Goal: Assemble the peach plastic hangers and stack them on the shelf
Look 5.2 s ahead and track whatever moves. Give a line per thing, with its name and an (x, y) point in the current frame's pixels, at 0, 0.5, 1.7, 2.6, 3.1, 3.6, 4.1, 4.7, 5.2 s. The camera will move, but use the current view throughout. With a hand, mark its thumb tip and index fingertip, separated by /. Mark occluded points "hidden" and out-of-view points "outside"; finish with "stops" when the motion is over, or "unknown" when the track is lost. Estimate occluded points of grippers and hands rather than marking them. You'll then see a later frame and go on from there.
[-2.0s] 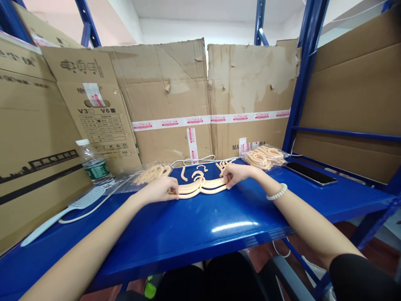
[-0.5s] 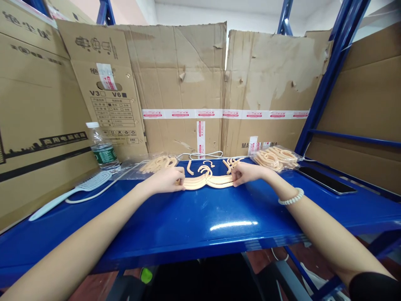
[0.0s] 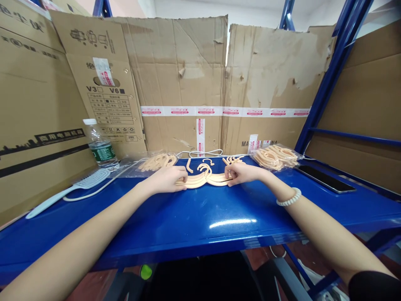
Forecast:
peach hanger arm: (188, 166) (188, 166) (188, 166) (189, 167) (181, 156) (195, 166) (188, 177) stops
peach hanger hook: (208, 160) (208, 160) (208, 160) (207, 158) (213, 145) (211, 159) (217, 159) (209, 167) (209, 165)
left hand: (186, 186)/(184, 184) (193, 186)/(198, 177) (179, 173)/(185, 172) (185, 170)/(191, 172) (187, 156)/(188, 155) (199, 179)/(192, 174) (203, 186)/(194, 182) (203, 184)/(195, 186) (203, 185)/(199, 188)
right hand: (230, 186)/(228, 180) (225, 185)/(219, 171) (228, 170)/(226, 168) (213, 165)/(209, 165) (216, 149)/(218, 149) (218, 160)/(216, 161) (210, 175)/(210, 169) (206, 179)/(206, 181) (205, 178)/(209, 181)

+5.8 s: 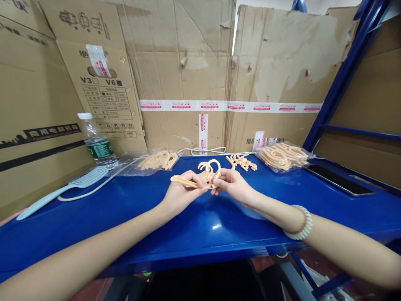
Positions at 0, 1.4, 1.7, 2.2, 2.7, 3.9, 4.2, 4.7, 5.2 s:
peach hanger arm: (189, 182) (182, 174) (182, 174) (183, 176) (184, 177) (185, 181) (184, 177) (187, 169) (182, 163)
peach hanger hook: (216, 166) (205, 165) (202, 162) (198, 168) (196, 175) (194, 182) (196, 173) (197, 161) (210, 153)
peach hanger arm: (231, 161) (230, 160) (233, 156) (214, 160) (213, 161) (217, 173) (217, 174) (226, 170) (224, 171)
left hand: (208, 188)/(200, 189) (204, 183)/(205, 177) (203, 183)/(202, 178) (209, 188)/(203, 182) (210, 191)/(203, 186) (208, 198)/(202, 192) (208, 194)/(201, 188) (204, 179)/(200, 175) (182, 163)/(179, 160)
right hand: (209, 182)/(213, 182) (236, 168)/(229, 170) (233, 157)/(231, 158) (222, 161)/(218, 162) (212, 181)/(212, 172) (210, 196)/(207, 189) (209, 196)/(207, 188) (213, 182)/(214, 178) (238, 173)/(237, 170)

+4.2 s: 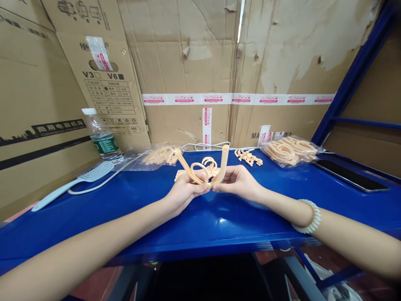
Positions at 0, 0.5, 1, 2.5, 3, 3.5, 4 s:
peach plastic hanger: (214, 177) (214, 177) (214, 177) (211, 181) (210, 172) (209, 167) (209, 166)
stack of peach hangers: (211, 171) (211, 171) (211, 171) (211, 174) (210, 166) (209, 161) (209, 160)
peach hanger arm: (189, 171) (191, 163) (186, 158) hidden hidden hidden hidden
peach hanger hook: (200, 167) (202, 155) (214, 147) hidden hidden hidden hidden
peach hanger arm: (222, 168) (231, 164) (229, 165) hidden hidden hidden hidden
left hand: (213, 188)/(206, 182) (209, 174)/(205, 169) (186, 158)/(183, 154) (212, 195)/(207, 174) (212, 185)/(207, 165) (211, 176)/(206, 161) (208, 174)/(206, 163)
right hand: (214, 190)/(211, 183) (217, 176)/(218, 172) (243, 167)/(242, 164) (216, 184)/(217, 168) (213, 178)/(216, 163) (211, 171)/(214, 158) (211, 171)/(213, 157)

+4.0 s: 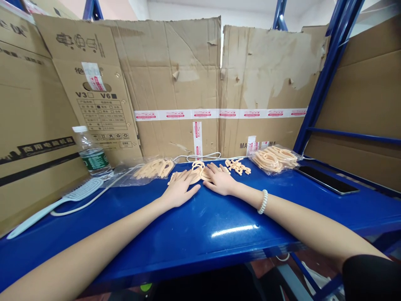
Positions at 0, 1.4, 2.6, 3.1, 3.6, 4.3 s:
left hand: (199, 186)/(197, 175) (189, 184)/(192, 177) (175, 183)/(177, 184) (179, 184)/(182, 182) stops
right hand: (203, 183)/(204, 168) (205, 181)/(202, 173) (236, 160)/(233, 160) (239, 166)/(233, 164) (238, 167)/(230, 168) (232, 165)/(228, 166)

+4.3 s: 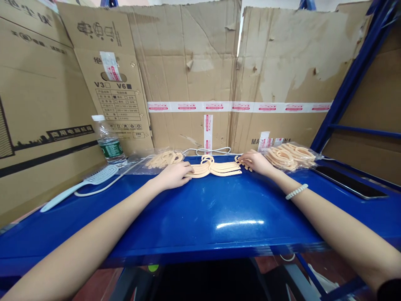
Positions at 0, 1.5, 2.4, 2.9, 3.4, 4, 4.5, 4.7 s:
peach plastic hanger: (210, 173) (207, 172) (206, 172) (206, 172) (207, 171) (206, 166) (202, 164) (202, 163)
peach hanger end clip: (240, 160) (235, 156) (243, 166) (243, 167) (244, 165) (246, 163) (248, 158) (248, 158)
right hand: (242, 161)/(238, 162) (238, 169)/(240, 163) (239, 173)/(242, 172) (237, 175)/(239, 173) (236, 174)/(242, 171) (234, 171)/(242, 169) (239, 165)/(237, 162) (249, 155)/(246, 154)

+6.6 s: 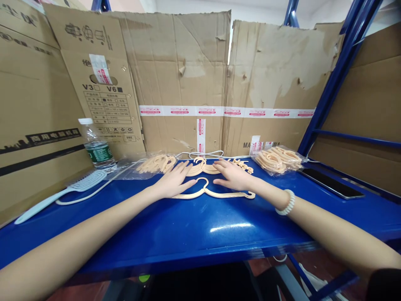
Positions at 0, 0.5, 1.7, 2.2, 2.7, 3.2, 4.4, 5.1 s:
peach hanger end clip: (251, 196) (243, 187) hidden hidden hidden hidden (246, 183) (246, 183)
peach hanger end clip: hidden hidden hidden hidden hidden hidden (241, 156) (232, 162)
left hand: (195, 181)/(193, 165) (178, 195)/(177, 196) (178, 194)/(177, 195) (178, 193)/(179, 193) (177, 190)/(180, 188) (177, 190)/(180, 188) (188, 170)/(191, 172) (183, 179)/(188, 176)
right hand: (213, 181)/(210, 167) (228, 192)/(231, 193) (229, 190)/(233, 190) (229, 191)/(233, 190) (229, 188)/(232, 188) (228, 189)/(232, 188) (238, 157)/(235, 158) (238, 162)/(235, 162)

